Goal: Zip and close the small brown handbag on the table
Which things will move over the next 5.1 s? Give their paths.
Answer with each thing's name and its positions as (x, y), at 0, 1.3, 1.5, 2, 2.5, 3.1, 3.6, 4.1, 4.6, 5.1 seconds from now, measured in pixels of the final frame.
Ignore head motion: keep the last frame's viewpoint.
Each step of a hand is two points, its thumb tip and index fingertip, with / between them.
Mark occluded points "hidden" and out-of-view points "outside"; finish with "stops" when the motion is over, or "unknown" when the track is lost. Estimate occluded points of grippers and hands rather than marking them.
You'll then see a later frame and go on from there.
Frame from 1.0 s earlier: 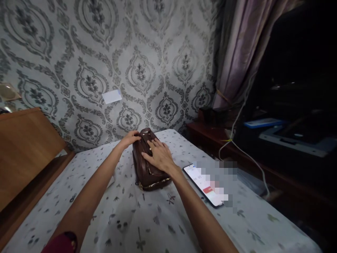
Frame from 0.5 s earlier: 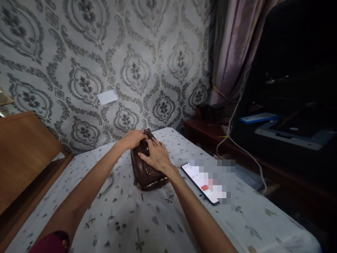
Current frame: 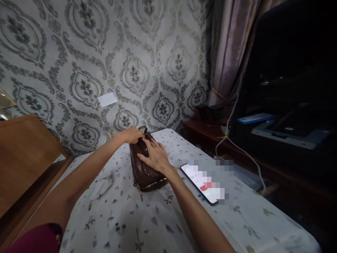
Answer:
left hand: (136, 138)/(141, 140) (133, 132)/(140, 129) (134, 135)/(136, 133) (134, 134)/(135, 135) (134, 134)/(135, 134) (140, 133)/(139, 133) (146, 131)/(142, 132) (146, 130)/(143, 132) (149, 132)/(145, 134) (136, 134)/(133, 138)
right hand: (139, 155)/(142, 140) (147, 146)/(140, 141) (147, 146)/(140, 141) (147, 146)/(140, 142) (147, 146)/(140, 142) (147, 147)/(140, 145) (145, 149)/(140, 146) (144, 149)/(147, 141) (143, 149)/(147, 142) (147, 150)/(146, 144)

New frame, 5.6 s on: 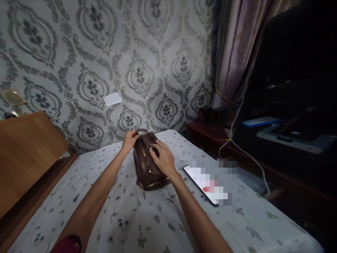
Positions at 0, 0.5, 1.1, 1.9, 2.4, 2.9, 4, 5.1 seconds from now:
left hand: (139, 136)/(136, 138) (142, 135)/(140, 135) (152, 133)/(148, 134) (154, 135)/(150, 135) (141, 135)/(137, 137) (142, 137)/(138, 140) (153, 135)/(149, 137) (141, 137)/(137, 142)
right hand: (151, 150)/(150, 145) (151, 150)/(150, 145) (149, 151)/(150, 145) (148, 151)/(150, 145) (149, 151)/(150, 144) (148, 151)/(150, 145) (150, 151)/(150, 147) (154, 156)/(155, 147)

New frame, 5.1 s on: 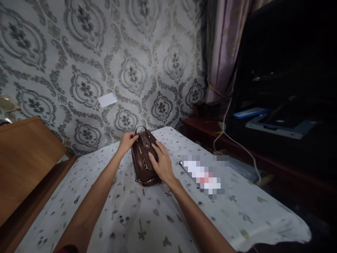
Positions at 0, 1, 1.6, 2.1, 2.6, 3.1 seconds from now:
left hand: (138, 136)/(134, 140) (138, 137)/(136, 142) (151, 134)/(146, 135) stops

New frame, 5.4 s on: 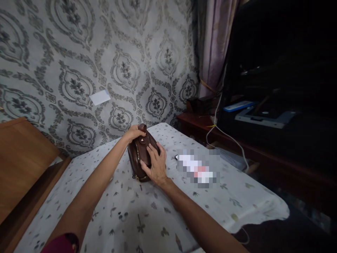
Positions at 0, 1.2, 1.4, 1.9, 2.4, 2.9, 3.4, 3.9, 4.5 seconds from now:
left hand: (145, 135)/(145, 133) (146, 131)/(142, 132) (145, 129)/(142, 131) (139, 131)/(137, 131) (133, 136)/(131, 138) (133, 137)/(131, 139) (134, 143)/(133, 138) (132, 146)/(133, 138) (133, 136)/(134, 138)
right hand: (142, 160)/(145, 147) (140, 161)/(145, 146) (141, 160)/(143, 147) (142, 159)/(142, 146) (144, 159)/(138, 149) stops

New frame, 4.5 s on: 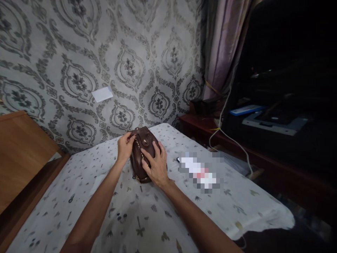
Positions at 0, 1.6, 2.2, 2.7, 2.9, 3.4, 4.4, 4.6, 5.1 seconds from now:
right hand: (144, 159)/(141, 150) (146, 157)/(147, 145) (145, 157)/(147, 145) (146, 158)/(151, 145) (146, 158)/(150, 145) (147, 158)/(142, 148) (146, 158)/(140, 149) stops

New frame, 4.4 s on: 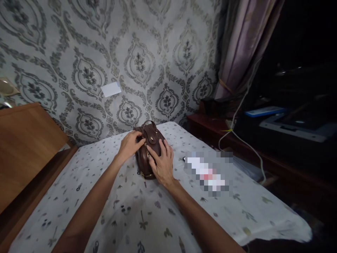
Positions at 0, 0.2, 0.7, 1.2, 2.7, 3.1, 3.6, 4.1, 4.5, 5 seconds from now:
left hand: (144, 138)/(144, 138) (143, 136)/(141, 138) (143, 135)/(140, 139) (145, 133)/(145, 126) (157, 130)/(155, 133) (160, 155)/(157, 133) (159, 153)/(157, 134) (146, 133)/(147, 133) (144, 136)/(141, 139) (144, 136)/(142, 135)
right hand: (152, 155)/(147, 146) (152, 155)/(147, 146) (152, 155)/(147, 147) (158, 154)/(160, 144) (166, 150)/(168, 144) (167, 147)/(164, 145) (165, 149)/(167, 143) (156, 155)/(169, 142) (149, 160)/(151, 147) (150, 160)/(151, 147)

